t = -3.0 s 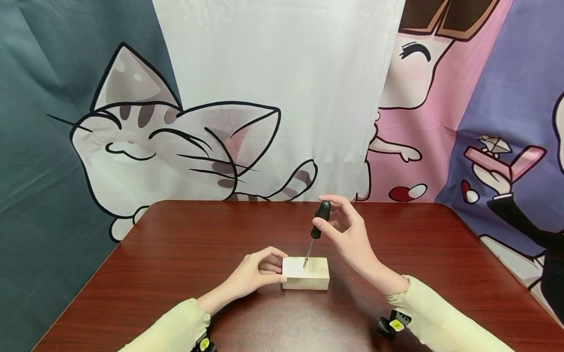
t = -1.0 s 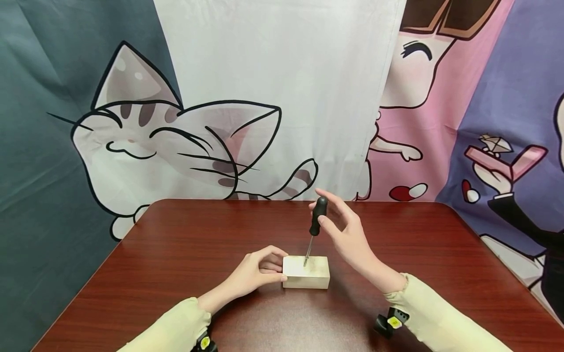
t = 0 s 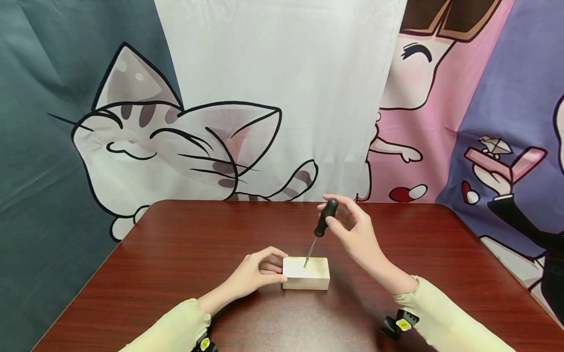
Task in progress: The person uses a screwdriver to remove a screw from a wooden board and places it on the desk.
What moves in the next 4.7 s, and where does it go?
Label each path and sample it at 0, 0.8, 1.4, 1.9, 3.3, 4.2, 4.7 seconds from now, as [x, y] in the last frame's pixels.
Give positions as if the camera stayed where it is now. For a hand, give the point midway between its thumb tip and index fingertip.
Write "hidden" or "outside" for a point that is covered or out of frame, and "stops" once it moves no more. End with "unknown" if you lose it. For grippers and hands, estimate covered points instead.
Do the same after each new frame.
black-handled screwdriver: [321, 229] [323, 226] [338, 230] [349, 246] [359, 270] [361, 274] hidden
left hand: [287, 270] [287, 270] [287, 270] [287, 270] [296, 266] [307, 265] [307, 265]
right hand: [324, 208] [334, 215] [352, 232] [365, 254] [368, 281] [371, 287] unknown

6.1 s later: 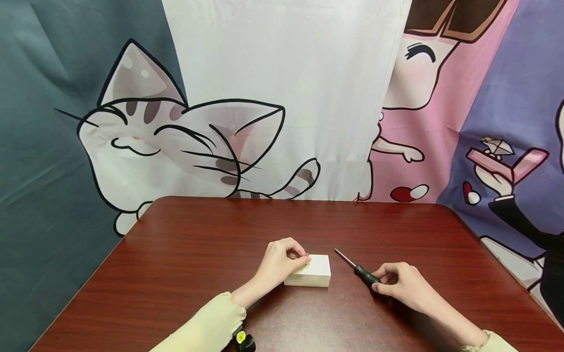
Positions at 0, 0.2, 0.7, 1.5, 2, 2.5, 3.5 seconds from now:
small metal screw: [308, 258] [308, 258] [308, 258] [296, 253] [258, 251] [240, 258] [230, 270]
left hand: [307, 260] [308, 262] [308, 263] [296, 259] [258, 257] [237, 263] [227, 274]

